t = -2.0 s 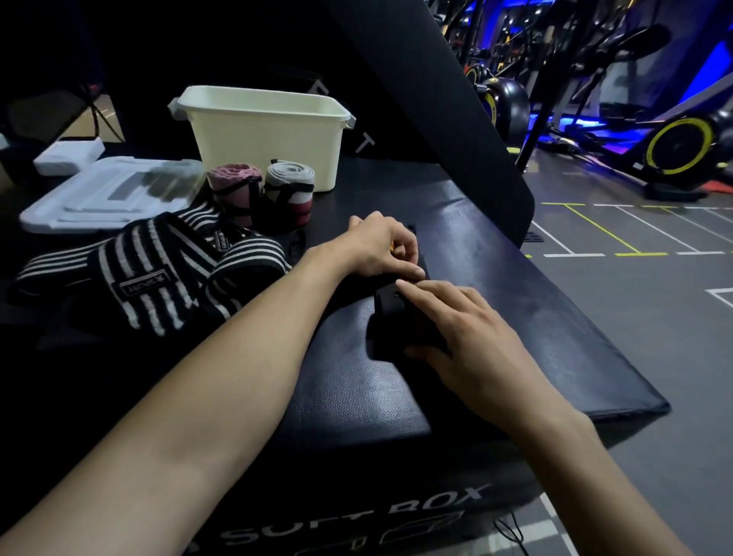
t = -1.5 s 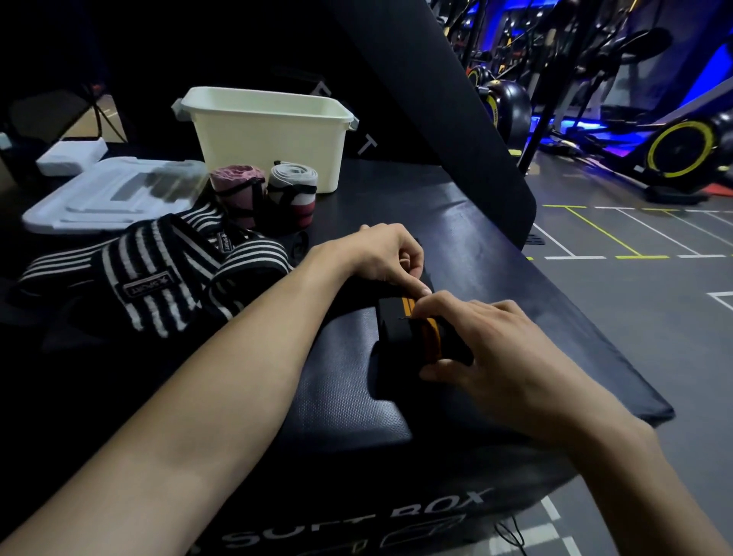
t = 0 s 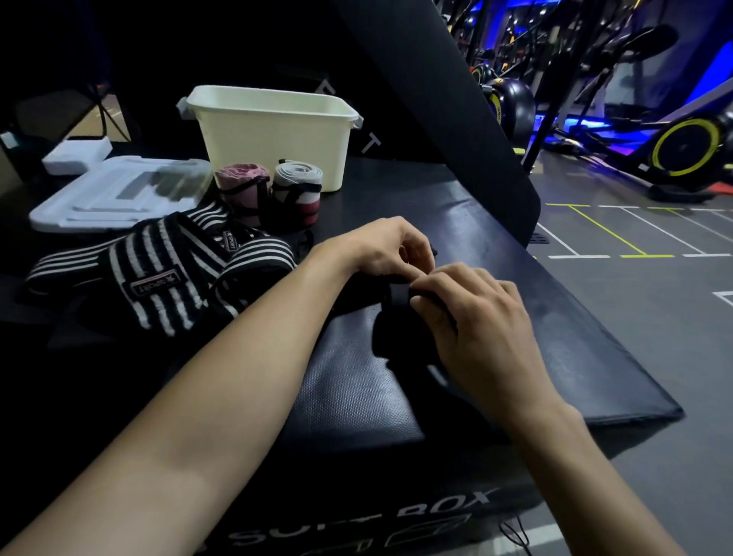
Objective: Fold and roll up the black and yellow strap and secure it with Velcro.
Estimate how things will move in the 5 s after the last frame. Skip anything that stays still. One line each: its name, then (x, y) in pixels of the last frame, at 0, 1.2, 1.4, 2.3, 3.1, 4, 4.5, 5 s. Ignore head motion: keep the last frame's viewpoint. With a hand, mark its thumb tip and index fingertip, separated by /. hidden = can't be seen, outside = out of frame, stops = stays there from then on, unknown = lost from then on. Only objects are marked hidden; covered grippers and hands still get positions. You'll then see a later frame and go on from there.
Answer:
black and yellow strap: (403, 312) (405, 309) (408, 324) (454, 344) (450, 368) (466, 359) (476, 361) (464, 348)
left hand: (427, 282)/(430, 275) (398, 270)/(402, 267) (356, 265)/(374, 255) (457, 337)/(441, 293) (462, 375)/(419, 302) (428, 366)/(407, 340) (420, 342)/(410, 327) (397, 308)/(390, 303)
right hand: (418, 298)/(417, 293) (403, 370)/(404, 302) (411, 367)/(412, 302) (465, 351)/(444, 316) (489, 348)/(408, 327) (500, 325)/(424, 323) (509, 325)/(433, 327) (476, 338)/(447, 324)

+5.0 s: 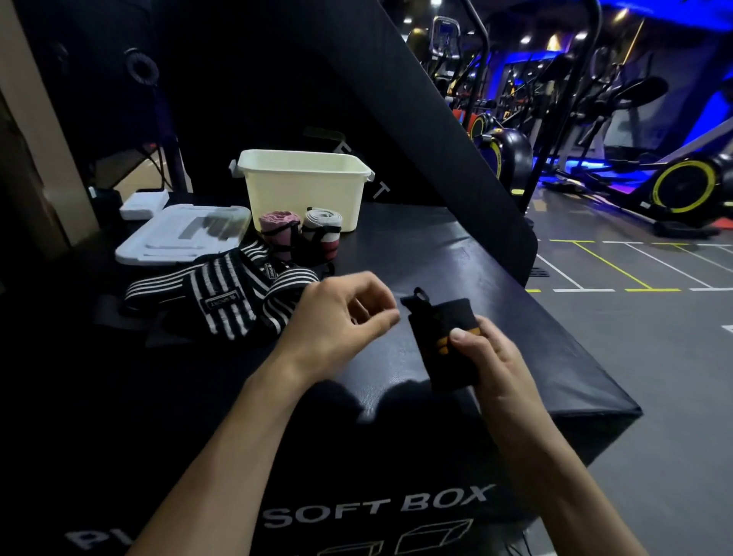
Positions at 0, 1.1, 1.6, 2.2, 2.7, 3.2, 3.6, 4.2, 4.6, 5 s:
black and yellow strap: (447, 343) (457, 342) (451, 342) (431, 349) (428, 335) (434, 338) (448, 346) (438, 345) (431, 327) (461, 326)
left hand: (399, 316)/(394, 312) (384, 298)/(398, 290) (395, 316)/(404, 321) (402, 322)/(413, 330) (386, 309)/(406, 300) (395, 304)/(411, 301) (416, 306)/(428, 310) (418, 311)/(428, 306) (399, 290)/(413, 288) (430, 304)/(439, 302)
right hand: (453, 333)/(436, 328) (448, 345)/(463, 305) (458, 338)/(452, 321) (456, 332)/(418, 323) (456, 314)/(446, 308) (431, 349)/(424, 319) (440, 354)/(439, 328) (440, 353)/(445, 306) (445, 330)/(438, 307) (418, 353)/(450, 314)

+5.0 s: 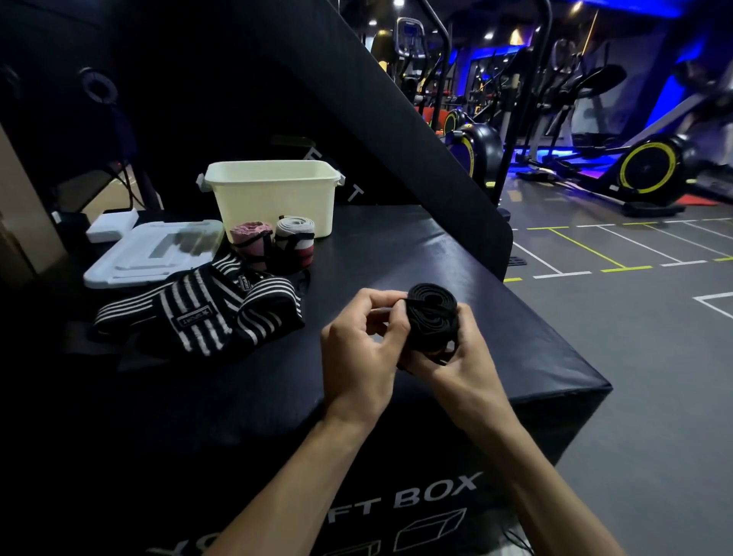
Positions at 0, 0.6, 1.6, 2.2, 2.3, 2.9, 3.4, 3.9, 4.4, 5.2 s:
black and yellow strap: (429, 321) (407, 341) (412, 349) (431, 343) (433, 347) (419, 356) (414, 336) (383, 315) (385, 312) (379, 316)
left hand: (398, 302)/(406, 300) (381, 303)/(388, 310) (380, 313)/(387, 323) (397, 311)/(405, 319) (403, 319)/(406, 325) (404, 342)/(401, 356) (412, 353)/(410, 296) (386, 330)/(363, 282) (393, 336)/(363, 280) (384, 329)/(356, 287)
right hand: (391, 351)/(420, 311) (385, 376)/(388, 328) (389, 386)/(398, 342) (405, 383)/(410, 333) (408, 386)/(412, 331) (401, 395)/(409, 343) (398, 369)/(411, 316) (426, 330)/(431, 315) (433, 323)/(437, 313) (458, 314)/(445, 295)

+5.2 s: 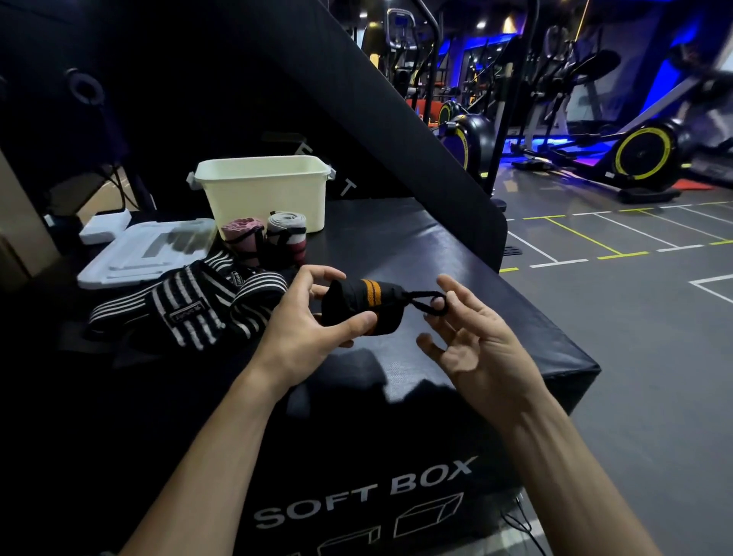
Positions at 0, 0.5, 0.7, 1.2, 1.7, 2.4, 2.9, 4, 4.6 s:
black and yellow strap: (366, 305) (372, 309) (364, 302) (362, 304) (359, 310) (361, 313) (371, 320) (365, 371) (352, 330)
left hand: (372, 318)/(344, 278) (371, 292)/(357, 289) (372, 294)/(357, 286) (366, 290)/(357, 289) (350, 280)/(371, 293) (350, 284)/(377, 292) (367, 298)/(398, 309) (385, 336)/(382, 363) (346, 297)/(350, 319)
right hand: (444, 300)/(431, 282) (418, 312)/(409, 311) (430, 301)/(425, 301) (420, 298)/(413, 304) (406, 296)/(403, 309) (411, 290)/(407, 308) (414, 285)/(402, 304) (384, 305)/(375, 325) (399, 298)/(368, 308)

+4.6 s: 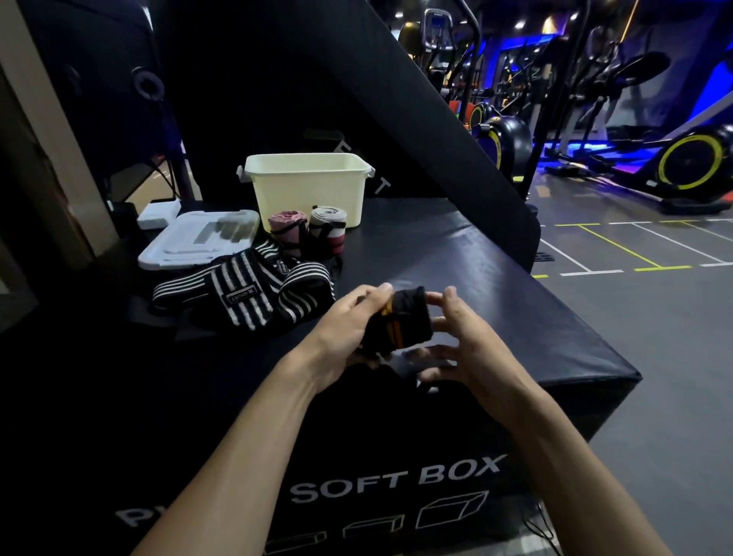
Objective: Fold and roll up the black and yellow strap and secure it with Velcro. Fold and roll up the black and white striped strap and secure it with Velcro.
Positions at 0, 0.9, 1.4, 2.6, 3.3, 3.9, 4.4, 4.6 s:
black and yellow strap: (397, 320) (407, 309) (411, 311) (400, 322) (410, 322) (388, 293) (373, 232) (366, 231)
black and white striped strap: (265, 289) (265, 289) (265, 289) (265, 289) (265, 289) (265, 289) (247, 285) (232, 279)
left hand: (393, 288)/(395, 309) (419, 328)/(406, 274) (404, 318)/(410, 289) (423, 346)/(399, 308) (392, 328)/(386, 304) (368, 284)/(360, 271) (283, 299)/(311, 280) (268, 296)/(291, 271)
right hand: (447, 291)/(413, 300) (424, 320)/(424, 293) (432, 311)/(436, 291) (417, 320)/(423, 322) (419, 334)/(426, 309) (397, 304)/(406, 269) (367, 227)/(379, 209) (360, 221)/(369, 209)

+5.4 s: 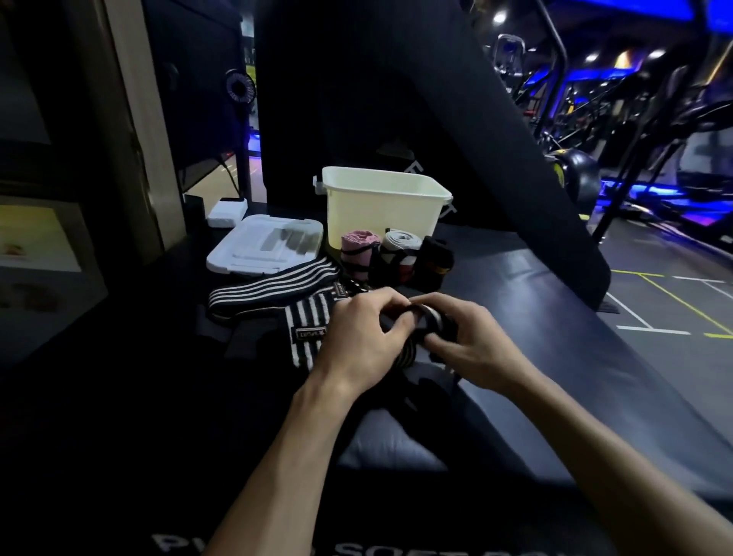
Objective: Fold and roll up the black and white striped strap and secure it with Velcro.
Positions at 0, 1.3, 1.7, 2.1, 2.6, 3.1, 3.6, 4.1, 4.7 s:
black and white striped strap: (332, 327) (508, 361) (508, 348) (494, 356) (501, 362) (509, 350) (493, 331) stops
black and white striped strap: (275, 288) (275, 288) (275, 288) (275, 288) (275, 288) (275, 288) (275, 288) (278, 286) (307, 272)
left hand: (412, 312)/(413, 304) (396, 363)/(414, 334) (421, 385)/(440, 364) (457, 404)/(465, 390) (506, 431)/(502, 401) (510, 424)/(506, 416) (322, 349)/(316, 325) (298, 330)/(298, 314) (298, 328)/(293, 326)
right hand: (422, 336)/(404, 307) (621, 303)/(617, 308) (538, 295)/(534, 249) (511, 304)/(517, 292) (481, 338)/(483, 313) (503, 400)/(491, 385) (400, 337)/(390, 336) (319, 316)/(302, 306) (352, 259)/(346, 250)

